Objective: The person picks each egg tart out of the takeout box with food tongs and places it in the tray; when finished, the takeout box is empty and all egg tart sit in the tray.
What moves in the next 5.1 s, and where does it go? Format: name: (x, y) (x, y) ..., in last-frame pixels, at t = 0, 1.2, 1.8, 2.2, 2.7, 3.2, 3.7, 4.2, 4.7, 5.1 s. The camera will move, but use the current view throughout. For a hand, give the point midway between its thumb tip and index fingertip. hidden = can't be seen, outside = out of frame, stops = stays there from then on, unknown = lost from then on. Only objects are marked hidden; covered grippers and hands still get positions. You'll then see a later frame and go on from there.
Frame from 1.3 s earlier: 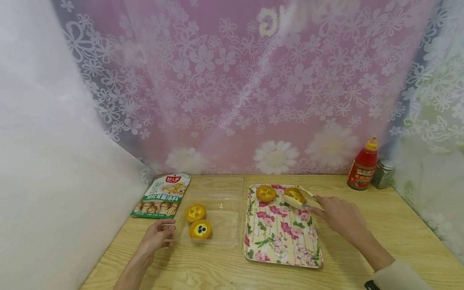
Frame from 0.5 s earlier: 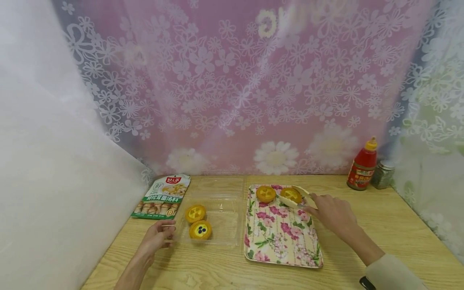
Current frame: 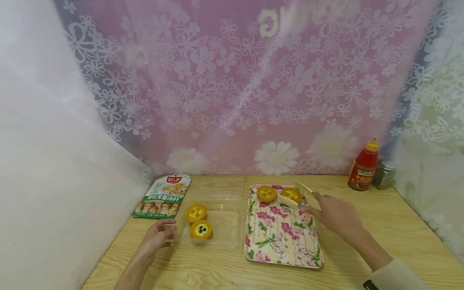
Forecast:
cream-tipped metal food tongs: (304, 201) (243, 218) (227, 225) (222, 225) (218, 227) (217, 228) (220, 226) (229, 218) (248, 215) (267, 212)
egg tart with blueberries: (202, 230) (202, 230) (202, 230) (202, 230) (202, 230) (199, 229) (200, 228) (206, 218) (221, 211) (241, 204)
right hand: (312, 202) (253, 219) (236, 225) (231, 229) (231, 234) (225, 233) (227, 231) (238, 222) (257, 216) (276, 212)

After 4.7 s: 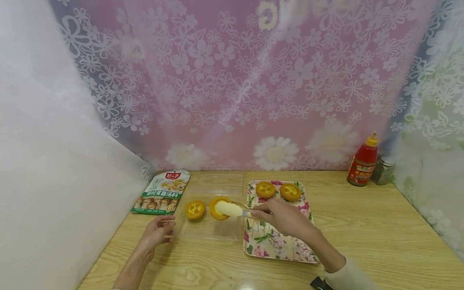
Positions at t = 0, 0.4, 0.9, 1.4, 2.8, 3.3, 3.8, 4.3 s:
cream-tipped metal food tongs: (246, 211) (265, 208) (285, 211) (290, 215) (287, 204) (264, 207) (238, 213) (224, 214)
egg tart with blueberries: (220, 208) (240, 201) (259, 203) (268, 207) stops
right hand: (256, 213) (275, 208) (293, 213) (299, 217) (297, 207) (274, 209) (248, 217) (236, 215)

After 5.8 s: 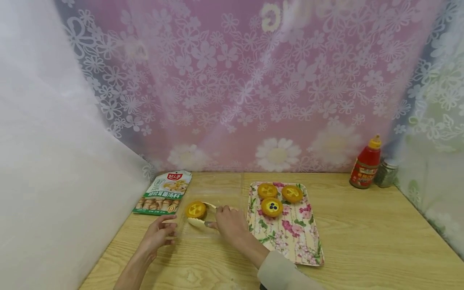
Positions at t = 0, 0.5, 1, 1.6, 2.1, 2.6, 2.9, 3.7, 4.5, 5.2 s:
cream-tipped metal food tongs: (212, 217) (211, 216) (218, 214) (244, 213) (271, 210) (302, 208) (318, 213) (322, 226) (324, 226) (360, 227)
egg tart with yellow fruit pieces: (196, 210) (195, 209) (199, 206) (224, 203) (249, 198) (278, 195) (294, 199) (298, 213) stops
right hand: (221, 218) (221, 219) (226, 216) (253, 215) (279, 210) (311, 212) (328, 216) (331, 228) (332, 227) (369, 236)

